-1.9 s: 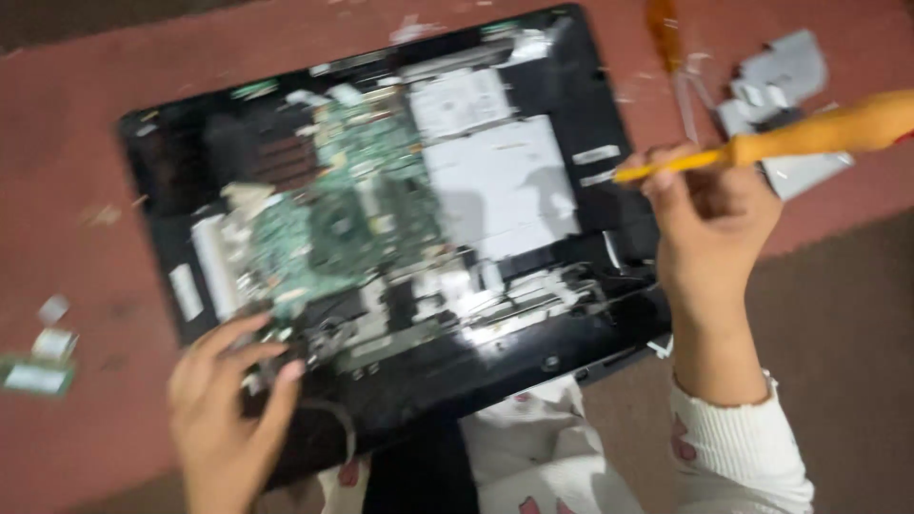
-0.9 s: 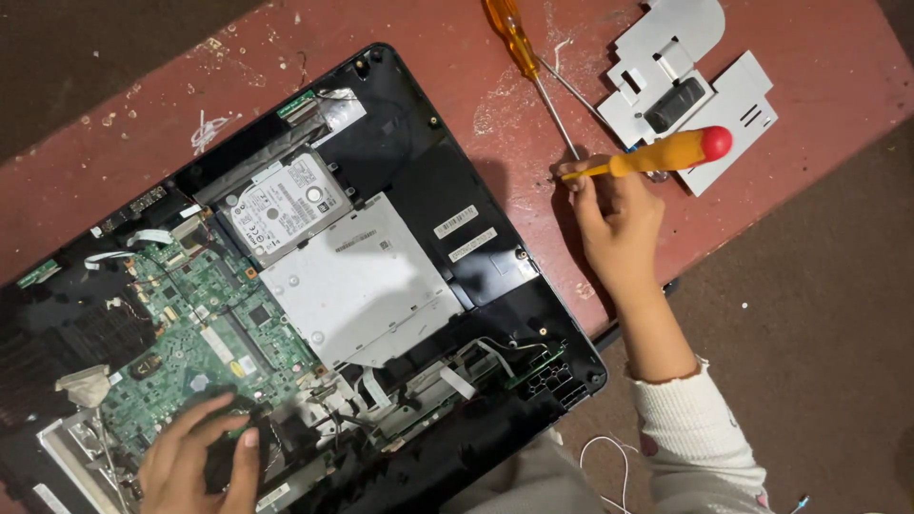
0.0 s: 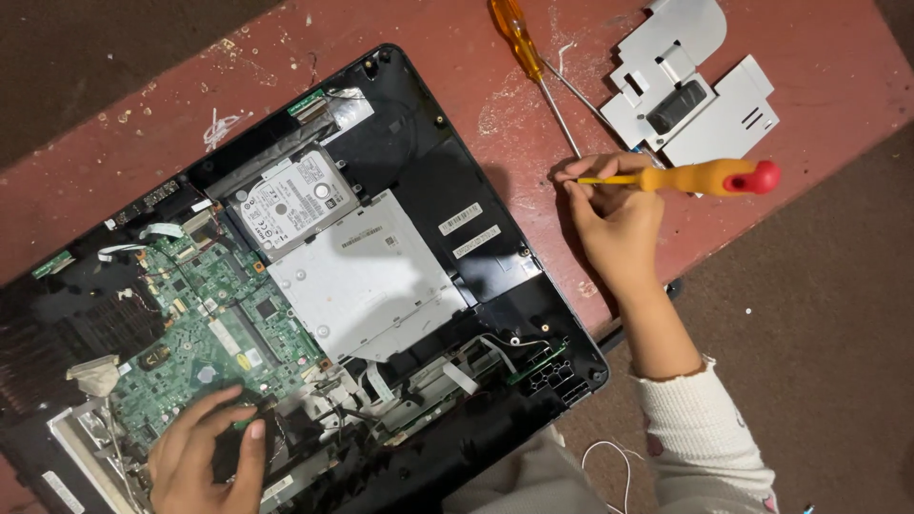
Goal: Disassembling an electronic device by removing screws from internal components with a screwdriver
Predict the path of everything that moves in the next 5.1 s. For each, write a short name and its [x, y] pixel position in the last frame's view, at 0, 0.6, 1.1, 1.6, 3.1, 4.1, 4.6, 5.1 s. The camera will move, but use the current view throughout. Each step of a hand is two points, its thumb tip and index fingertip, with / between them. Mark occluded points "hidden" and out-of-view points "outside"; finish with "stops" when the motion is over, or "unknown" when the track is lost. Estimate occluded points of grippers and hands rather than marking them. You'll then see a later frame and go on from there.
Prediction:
yellow screwdriver with red cap: [685, 178] [693, 171] [685, 140] [658, 120] [448, 350] [349, 434] hidden hidden
long narrow circuit board: [300, 474] [300, 474] [300, 474] [300, 474] [298, 476] outside outside outside
left hand: [258, 420]/[253, 413] [257, 417]/[254, 411] [255, 418]/[254, 413] [258, 419]/[254, 412] outside/[236, 505] outside outside outside
right hand: [572, 179]/[598, 182] [575, 178]/[594, 189] [617, 176]/[607, 178] [617, 175]/[604, 181] [383, 372]/[376, 343] [298, 426]/[301, 401] [522, 142]/[497, 134] unknown

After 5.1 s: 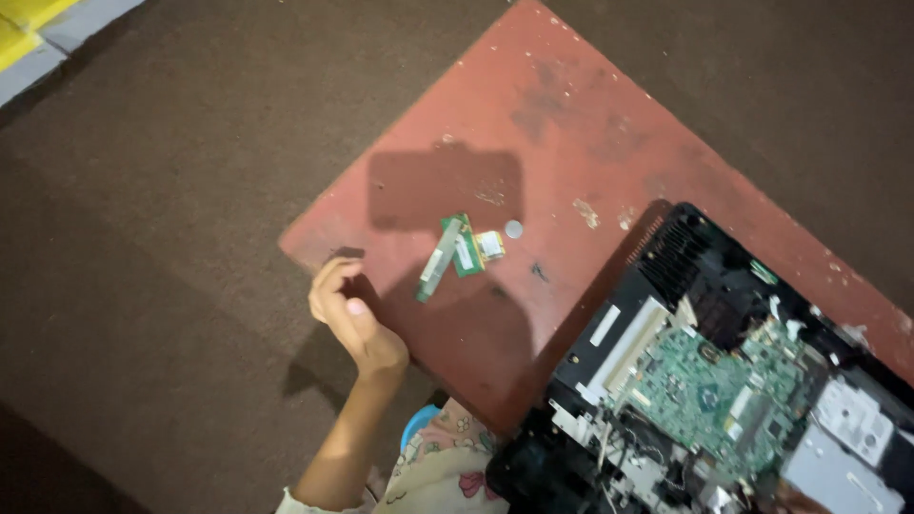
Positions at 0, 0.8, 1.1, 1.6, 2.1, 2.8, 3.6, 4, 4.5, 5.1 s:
left hand: [348, 304]/[360, 266] [482, 316]/[475, 298] [611, 422]/[621, 373] [618, 426]/[628, 374] [614, 424]/[608, 360] [612, 417]/[601, 357] [672, 397]/[673, 344] outside [889, 442]/[910, 455] [876, 491]/[878, 461]

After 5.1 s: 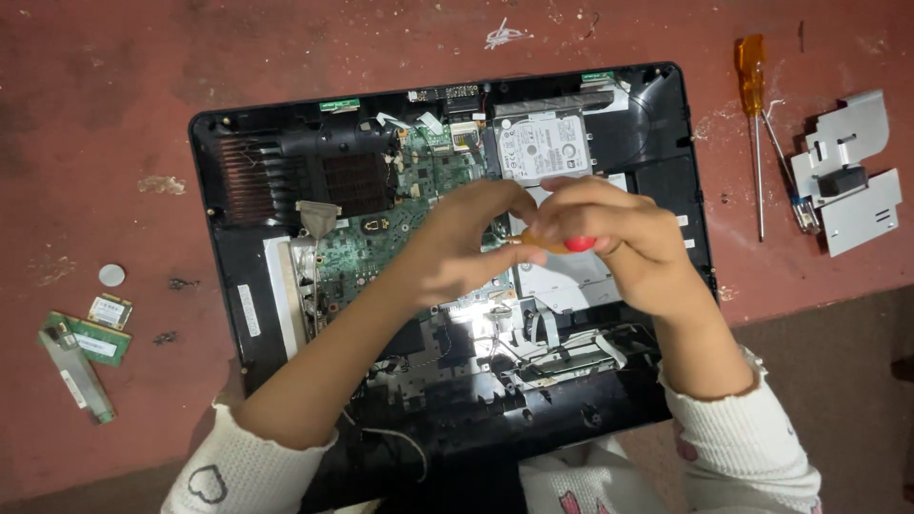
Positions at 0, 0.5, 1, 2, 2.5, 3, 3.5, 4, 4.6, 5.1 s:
yellow screwdriver with red cap: [550, 240] [524, 188] [554, 196] [558, 208] [546, 203] [564, 206] [544, 202] [567, 187] [589, 192] [614, 176]
left hand: [544, 253]/[538, 218] [526, 236]/[510, 222] [519, 234]/[510, 229] [515, 239]/[504, 235] [521, 250]/[507, 232] [518, 240]/[507, 232] [519, 245]/[506, 228] [509, 243]/[502, 228] [510, 225]/[508, 218] [495, 232]/[513, 222]
right hand: [594, 239]/[542, 244] [555, 193]/[528, 168] [545, 213]/[518, 193] [518, 236]/[519, 208] [520, 228]/[519, 225] [516, 244]/[521, 209] [509, 245]/[505, 216] [517, 233]/[516, 215] [512, 227]/[524, 218] [541, 200]/[546, 201]

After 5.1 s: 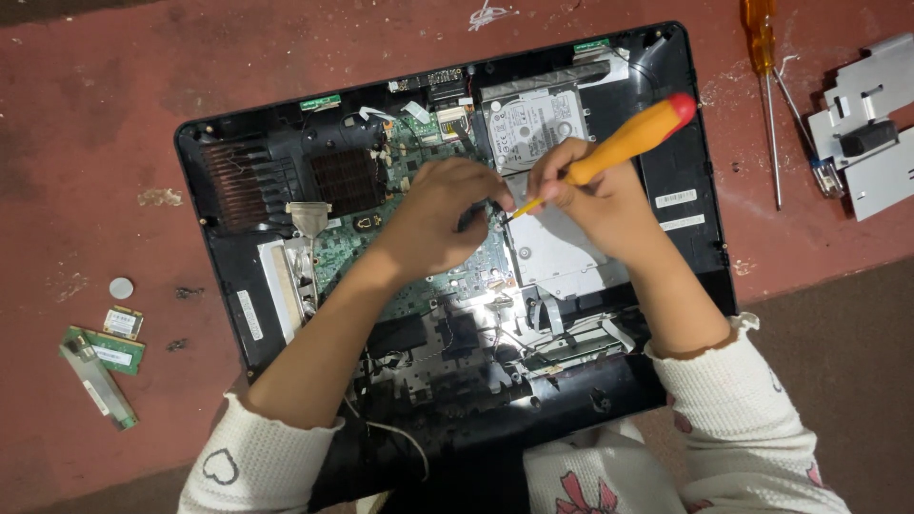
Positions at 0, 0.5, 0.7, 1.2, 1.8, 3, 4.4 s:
yellow screwdriver with red cap: [607, 154] [616, 134] [634, 133] [532, 254] [738, 234] [821, 228] [708, 63]
tiny screw: [507, 217] [510, 205] [510, 198] [511, 215] hidden hidden hidden
left hand: [489, 221]/[507, 209] [513, 223]/[513, 209] [511, 213]/[509, 214] [516, 214]/[507, 228] [533, 239]/[528, 242] [532, 219]/[512, 244] [530, 227]/[523, 231]
right hand: [531, 186]/[538, 185] [563, 144]/[559, 156] [568, 143]/[567, 149] [528, 212]/[512, 214] [779, 177]/[767, 171] [818, 166]/[801, 168] [679, 80]/[806, 5]

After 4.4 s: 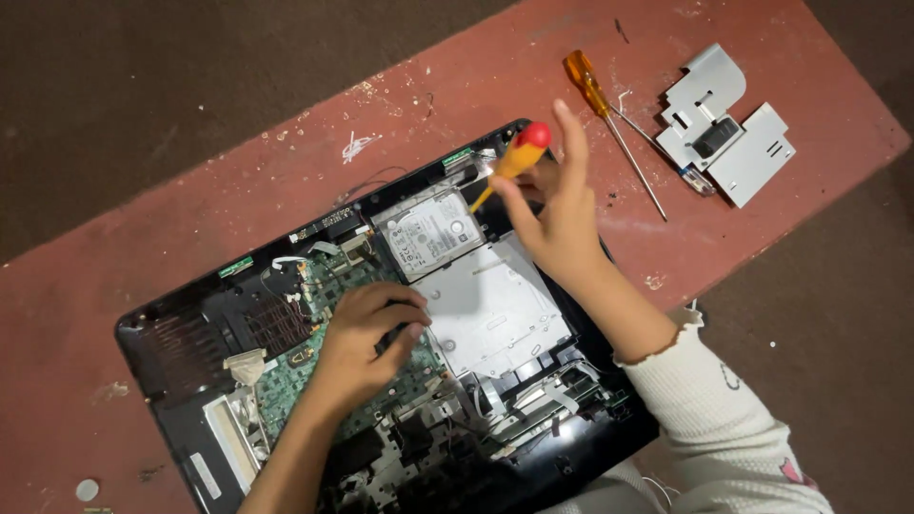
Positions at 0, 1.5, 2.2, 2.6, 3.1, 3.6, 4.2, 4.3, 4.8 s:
yellow screwdriver with red cap: [513, 163] [512, 158] [511, 163] [511, 159] [509, 158] [471, 157] [486, 161] [494, 148] [498, 138]
right hand: [500, 178]/[562, 110] [515, 174]/[537, 139] [516, 180]/[530, 152] [520, 171]/[536, 139] [504, 172]/[530, 134] [470, 143]/[473, 127] [509, 144]/[491, 101] [519, 120]/[498, 119] [527, 118]/[490, 125]

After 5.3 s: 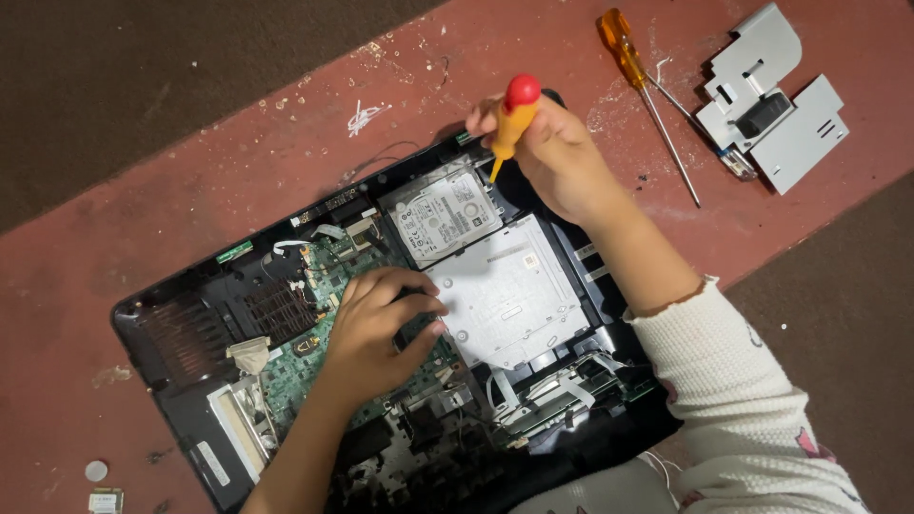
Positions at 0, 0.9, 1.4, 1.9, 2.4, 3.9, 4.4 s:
right hand: [539, 122]/[492, 120] [491, 175]/[498, 134] [490, 175]/[490, 173] [497, 174]/[497, 158] [498, 177]/[496, 161] [499, 169]/[497, 130] [499, 167]/[493, 132]

